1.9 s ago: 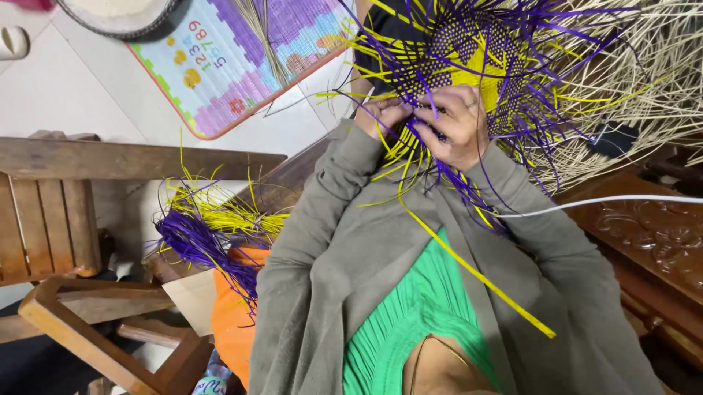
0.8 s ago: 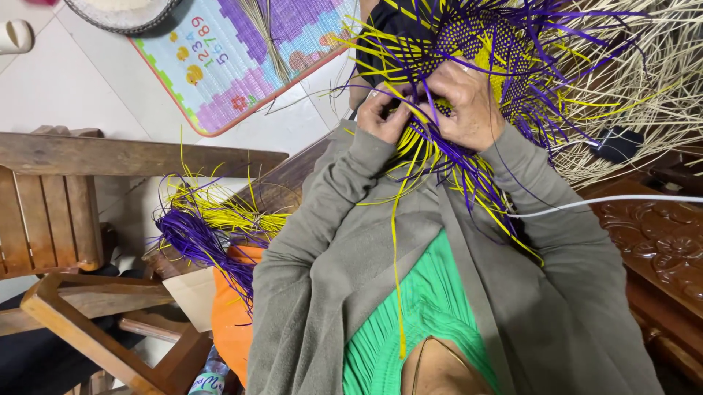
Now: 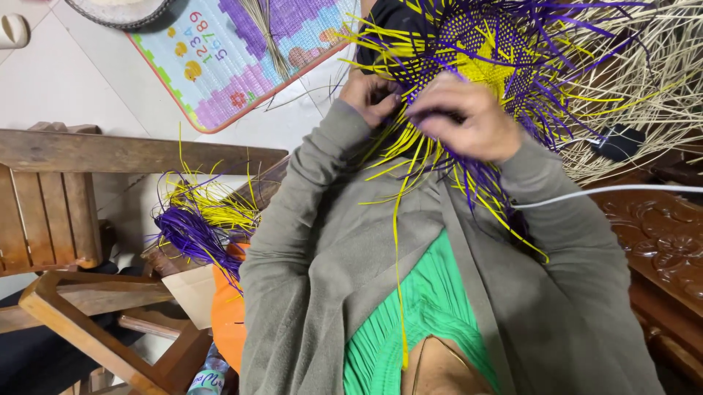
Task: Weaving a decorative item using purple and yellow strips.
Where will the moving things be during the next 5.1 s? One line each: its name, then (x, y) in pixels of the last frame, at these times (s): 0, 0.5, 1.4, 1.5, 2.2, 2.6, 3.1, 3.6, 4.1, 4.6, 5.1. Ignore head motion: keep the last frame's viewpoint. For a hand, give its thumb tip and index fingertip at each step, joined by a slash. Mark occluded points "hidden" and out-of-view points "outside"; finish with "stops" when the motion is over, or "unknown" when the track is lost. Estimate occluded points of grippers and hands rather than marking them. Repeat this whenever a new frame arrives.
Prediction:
left hand: (398, 99)/(400, 93) (403, 95)/(407, 89) (406, 96)/(410, 92) (407, 96)/(410, 93) (407, 92)/(407, 86) (407, 90)/(411, 92) (412, 91)/(406, 96) (412, 84)/(411, 87) (417, 82)/(411, 80) (416, 85)/(411, 80) (417, 88)/(413, 81)
right hand: (420, 128)/(411, 116) (434, 106)/(431, 83) (426, 103)/(420, 88) (428, 97)/(421, 86) (418, 93)/(419, 81) (428, 102)/(421, 91) (423, 82)/(423, 70) (430, 95)/(428, 84) (429, 77)/(431, 65) (439, 103)/(435, 94) (430, 86)/(432, 75)

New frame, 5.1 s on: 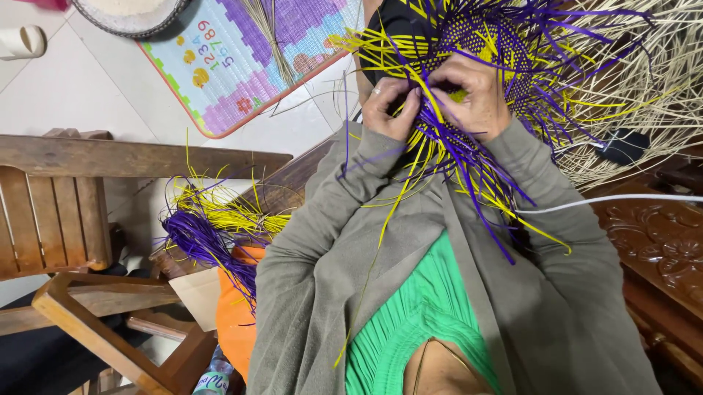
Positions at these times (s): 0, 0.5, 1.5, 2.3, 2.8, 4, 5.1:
left hand: (416, 94)/(412, 88) (415, 94)/(413, 86) (357, 121)/(356, 114) (407, 96)/(414, 96) (407, 95)/(415, 102) (413, 103)/(415, 100) (397, 93)/(393, 78)
right hand: (429, 92)/(431, 81) (380, 181)/(377, 173) (432, 95)/(418, 86) (423, 110)/(414, 99) (426, 114)/(413, 105) (601, 91)/(598, 82) (571, 321)/(535, 281)

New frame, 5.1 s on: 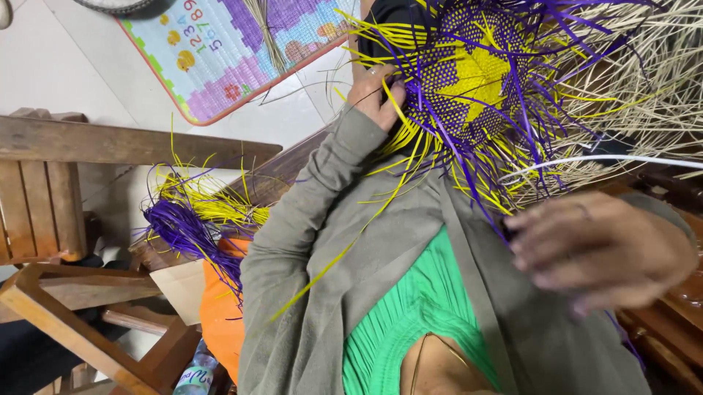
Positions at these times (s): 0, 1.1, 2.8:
left hand: (399, 87)/(395, 72) (406, 87)/(408, 81) (392, 78)/(397, 75)
right hand: (578, 319)/(542, 280) (440, 96)/(436, 77) unknown

